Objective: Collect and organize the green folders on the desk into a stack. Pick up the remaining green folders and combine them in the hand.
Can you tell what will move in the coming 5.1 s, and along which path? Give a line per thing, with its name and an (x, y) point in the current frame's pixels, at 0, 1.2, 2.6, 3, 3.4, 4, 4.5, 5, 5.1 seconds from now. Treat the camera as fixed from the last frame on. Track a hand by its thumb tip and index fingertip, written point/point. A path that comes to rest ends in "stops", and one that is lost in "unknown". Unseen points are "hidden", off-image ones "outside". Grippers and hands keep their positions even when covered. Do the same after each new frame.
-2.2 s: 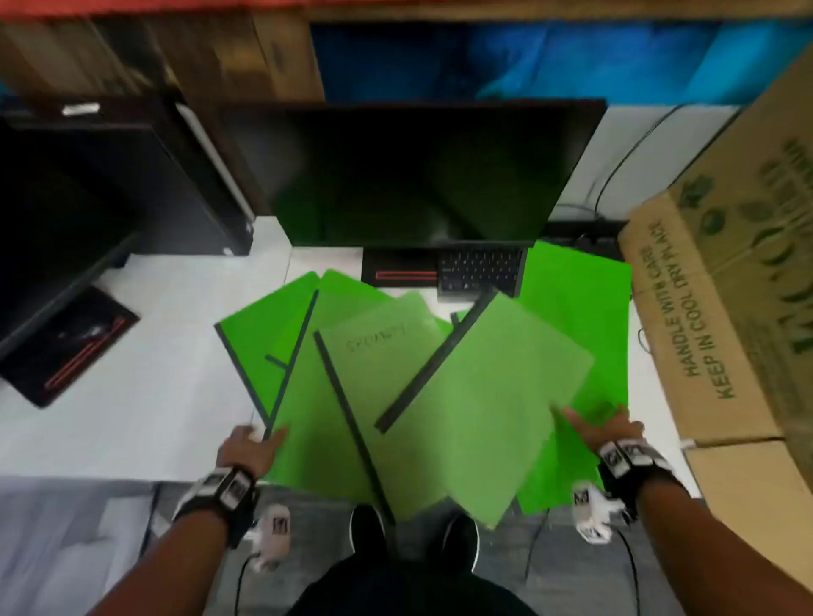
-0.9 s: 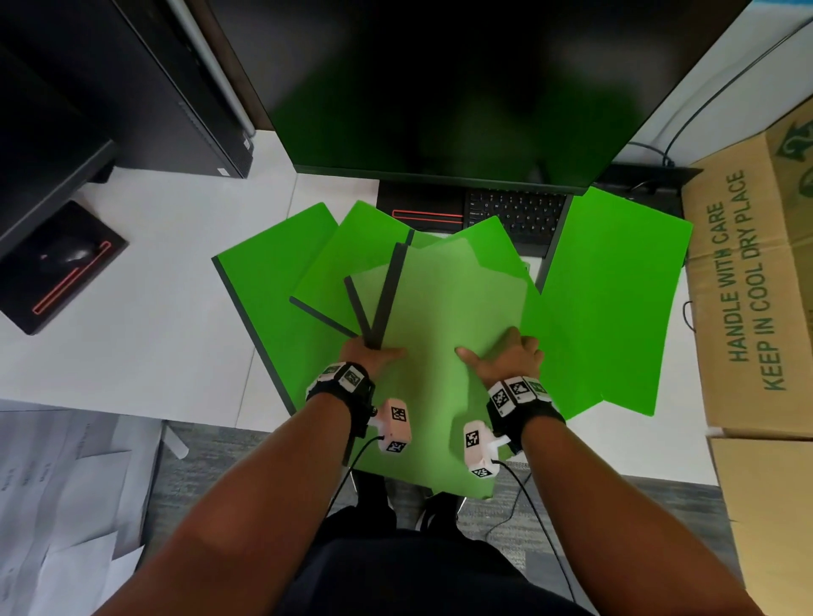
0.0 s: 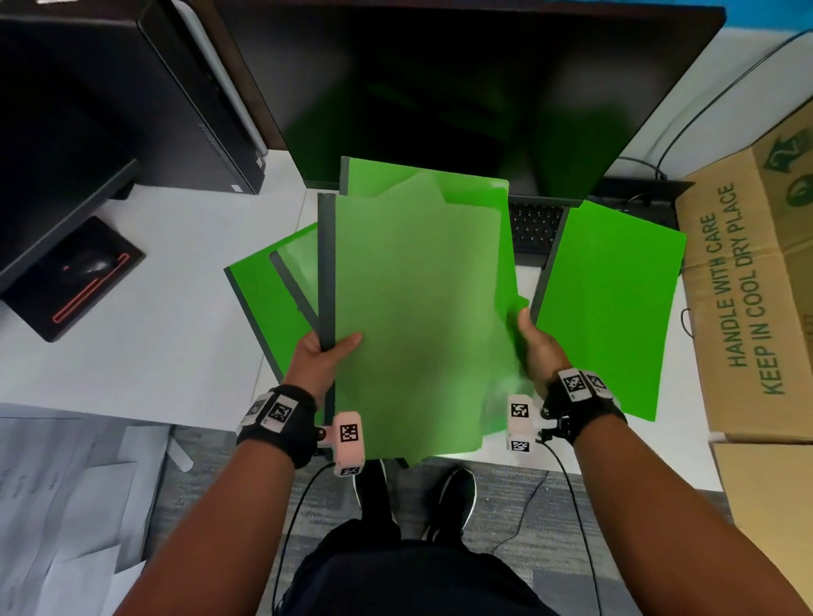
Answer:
bunch of pale green folders: (413, 320) (480, 263) (459, 350) (501, 336) (504, 329) hidden hidden hidden hidden
pair of bright green folders: (271, 298) (271, 298) (294, 307) (238, 317) (253, 322) (383, 336) (405, 322) (397, 266) (394, 256)
left hand: (361, 338)/(353, 340) (418, 300)/(388, 281) (285, 346)/(272, 347) (192, 335)/(189, 331) (192, 337)/(196, 318) (338, 310)/(306, 278) (362, 319)/(335, 285) (351, 290)/(336, 272) (346, 290)/(332, 271)
right hand: (515, 307)/(506, 321) (507, 319)/(519, 304) (489, 357)/(496, 343) (532, 351)/(542, 340) (536, 342)/(548, 330) (470, 290)/(475, 283) (464, 325)/(486, 313) (532, 303)/(559, 305) (570, 332)/(621, 348)

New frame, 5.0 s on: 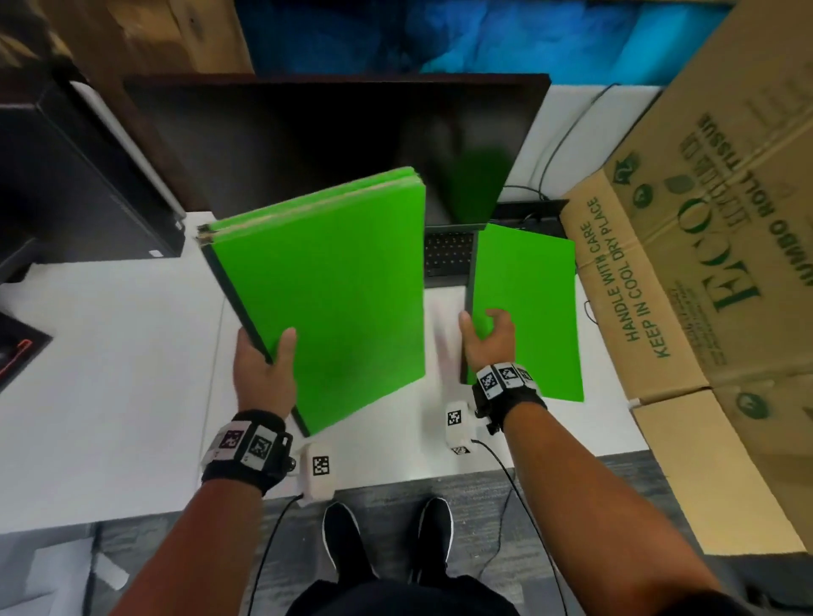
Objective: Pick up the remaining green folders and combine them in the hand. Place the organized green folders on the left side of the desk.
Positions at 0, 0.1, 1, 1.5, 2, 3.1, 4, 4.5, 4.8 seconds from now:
pair of bright green folders: (330, 298) (324, 292) (341, 283) (339, 292) (370, 229) hidden hidden hidden hidden
single bright green folder: (525, 307) (525, 307) (523, 303) (575, 282) (417, 326) (366, 329) (373, 340) (351, 354) (266, 335)
left hand: (290, 332)/(273, 317) (286, 332)/(268, 317) (303, 318)/(286, 307) (299, 319)/(267, 309) (319, 317)/(320, 299) (240, 267)/(273, 267) (286, 316)/(294, 312) (289, 368)/(287, 334) (207, 342)/(173, 318)
right hand: (460, 316)/(483, 315) (498, 337)/(542, 343) (534, 357)/(552, 353) (573, 374)/(579, 367) (453, 326)/(472, 293) (436, 324)/(451, 300) (437, 319)/(452, 292) (422, 345)/(444, 314) (354, 320)/(378, 307)

